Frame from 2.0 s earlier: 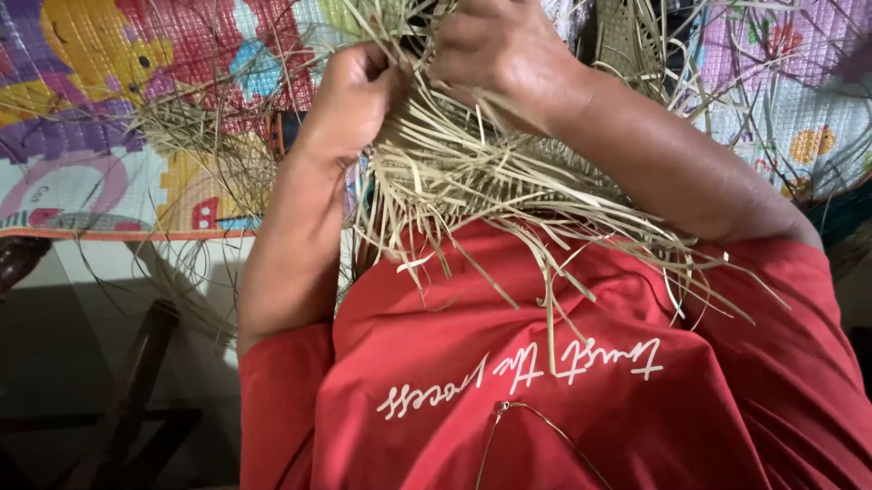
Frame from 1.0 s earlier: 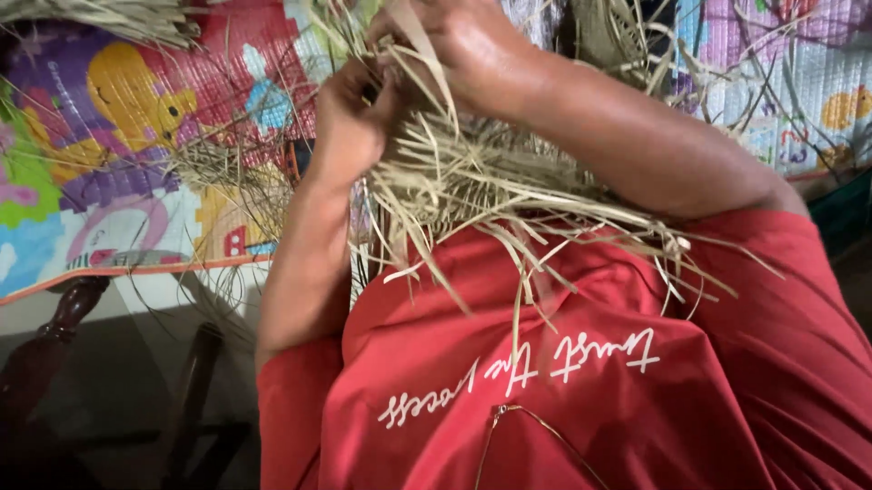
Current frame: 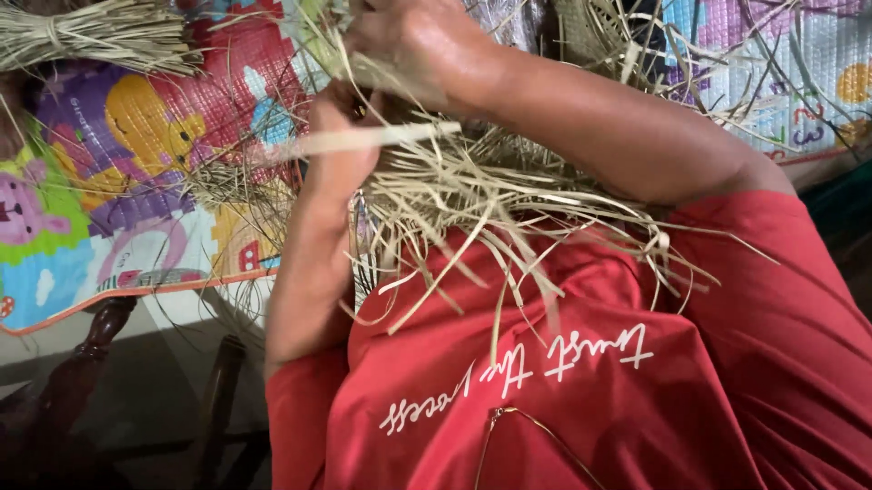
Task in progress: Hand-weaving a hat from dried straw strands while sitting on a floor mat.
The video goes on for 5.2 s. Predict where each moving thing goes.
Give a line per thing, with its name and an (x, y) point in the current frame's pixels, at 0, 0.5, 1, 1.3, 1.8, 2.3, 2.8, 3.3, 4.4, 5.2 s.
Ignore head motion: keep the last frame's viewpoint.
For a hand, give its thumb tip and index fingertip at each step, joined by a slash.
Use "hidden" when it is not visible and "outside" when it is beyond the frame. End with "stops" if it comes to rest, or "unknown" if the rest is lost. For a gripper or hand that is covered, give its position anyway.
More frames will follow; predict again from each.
partly woven straw hat: (439, 157) (435, 153) (435, 157) (437, 157) (435, 157) (436, 156) (421, 159) stops
left hand: (385, 97)/(389, 98) (387, 79)/(393, 93) (388, 83)/(387, 94) (390, 81)/(390, 95) (393, 79)/(391, 98) (390, 87)/(392, 71) (395, 57)/(391, 63) (279, 30)/outside (378, 112)/(368, 127) (377, 114)/(364, 131)
right hand: (355, 74)/(349, 58) (385, 80)/(379, 69) (422, 97)/(404, 64) (425, 81)/(412, 66) (426, 89)/(412, 66) (374, 45)/(369, 41) (428, 123)/(431, 109) (425, 105)/(411, 108) (422, 105)/(405, 74) (393, 77)/(374, 102)

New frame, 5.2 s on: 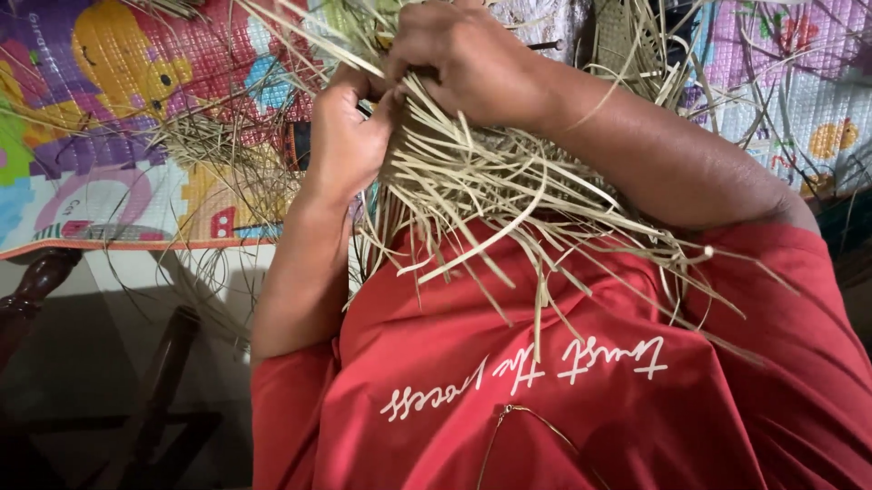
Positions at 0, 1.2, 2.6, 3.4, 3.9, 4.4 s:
left hand: (400, 94)/(385, 110) (391, 88)/(403, 99) (381, 111)/(407, 76) (317, 102)/(305, 123) (399, 106)/(384, 127) (384, 109)/(368, 115)
right hand: (427, 58)/(404, 81) (408, 92)/(410, 81) (376, 32)/(368, 34) (425, 93)/(446, 94) (439, 93)/(456, 85) (414, 86)/(403, 99)

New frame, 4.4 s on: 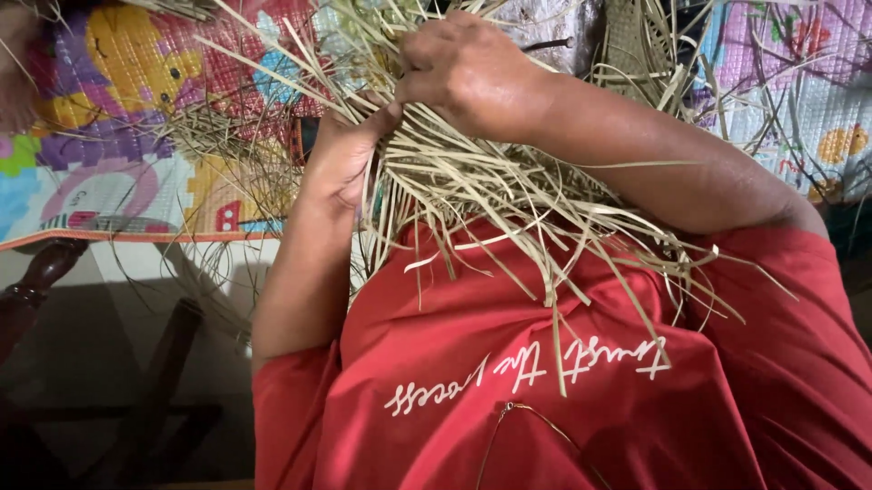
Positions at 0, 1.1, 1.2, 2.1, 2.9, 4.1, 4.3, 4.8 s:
left hand: (389, 109)/(372, 114) (408, 108)/(409, 119) (402, 103)/(408, 98) (400, 101)/(401, 119) (401, 107)/(406, 97) (338, 69)/(360, 94) (343, 108)/(392, 110) (391, 117)/(392, 136)
right hand: (418, 86)/(408, 99) (390, 88)/(390, 85) (407, 86)/(376, 69) (412, 96)/(402, 99) (408, 80)/(399, 96) (419, 115)/(439, 111) (416, 109)/(438, 109) (435, 99)/(448, 95)

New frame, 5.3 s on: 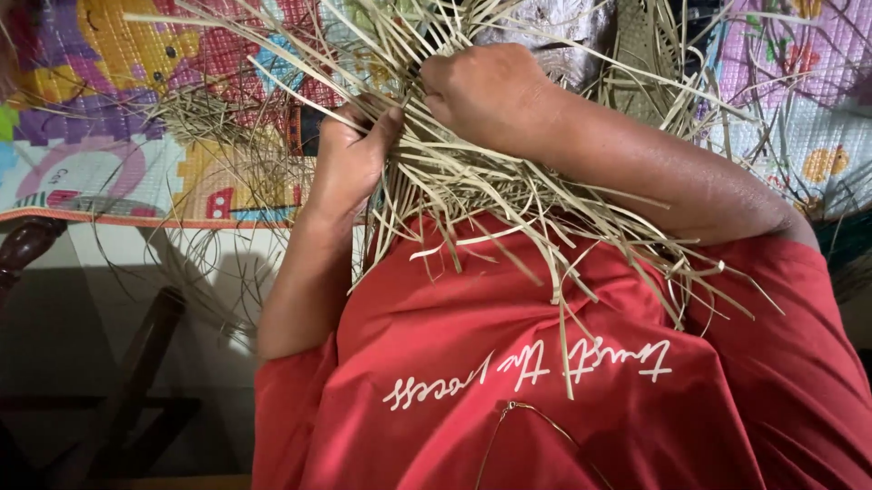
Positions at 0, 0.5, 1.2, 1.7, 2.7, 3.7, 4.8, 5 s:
left hand: (401, 110)/(400, 133) (397, 117)/(399, 132) (394, 112)/(403, 110) (398, 102)/(400, 114) (348, 38)/(344, 87) (387, 155)/(392, 138) (379, 143)/(381, 148) (387, 142)/(390, 153)
right hand: (441, 93)/(455, 95) (424, 79)/(402, 99) (433, 108)/(423, 110) (413, 83)/(412, 86) (430, 130)/(430, 128) (428, 107)/(442, 114) (409, 115)/(379, 119) (396, 123)/(391, 134)

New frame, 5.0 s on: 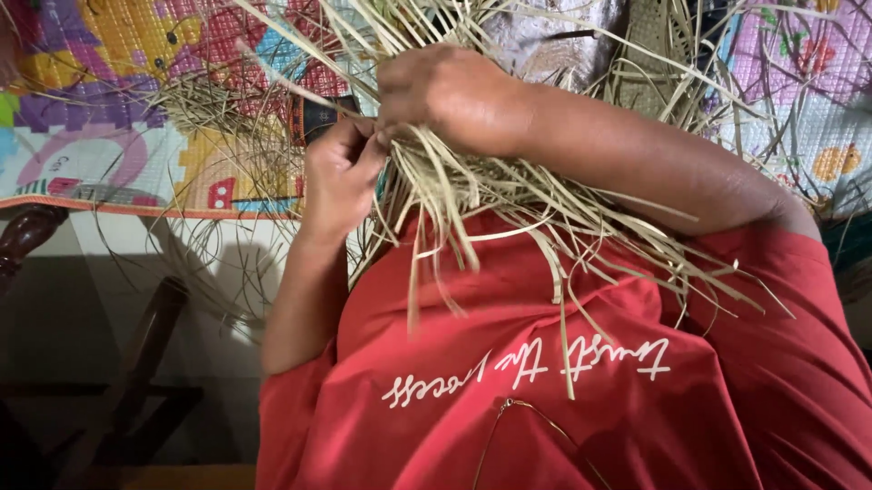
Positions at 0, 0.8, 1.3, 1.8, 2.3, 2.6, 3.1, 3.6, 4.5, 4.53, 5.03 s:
left hand: (393, 133)/(396, 144) (384, 136)/(382, 144) (396, 130)/(400, 124) (391, 123)/(390, 122) (398, 129)/(405, 129) (391, 121)/(389, 136) (399, 119)/(401, 125) (389, 123)/(392, 121) (391, 115)/(390, 111) (393, 117)/(390, 105) (405, 118)/(403, 114)
right hand: (403, 113)/(397, 124) (408, 122)/(400, 127) (393, 109)/(391, 104) (409, 107)/(392, 110) (399, 107)/(393, 111) (422, 129)/(405, 122) (409, 94)/(393, 101) (415, 121)/(404, 114) (401, 109)/(402, 114) (394, 105)/(398, 109) (402, 99)/(416, 101)

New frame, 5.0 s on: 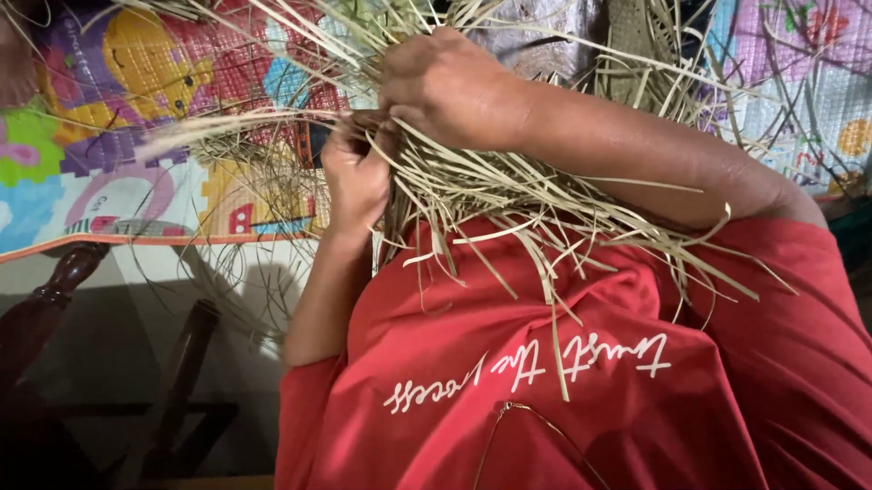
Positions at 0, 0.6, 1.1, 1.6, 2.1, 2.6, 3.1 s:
partly woven straw hat: (439, 152) (436, 159) (429, 151) (430, 154) (439, 152) (447, 135) (458, 145)
left hand: (392, 129)/(390, 125) (391, 116)/(380, 119) (175, 46)/(186, 39) (477, 485)/(529, 472) (522, 428)/(502, 448) (393, 28)/outside (466, 89)/(496, 50)
right hand: (386, 112)/(401, 112) (417, 136)/(395, 141) (437, 182)/(400, 187) (441, 178)/(413, 175) (438, 188)/(399, 177) (459, 87)/(484, 30) (490, 107)/(497, 83)

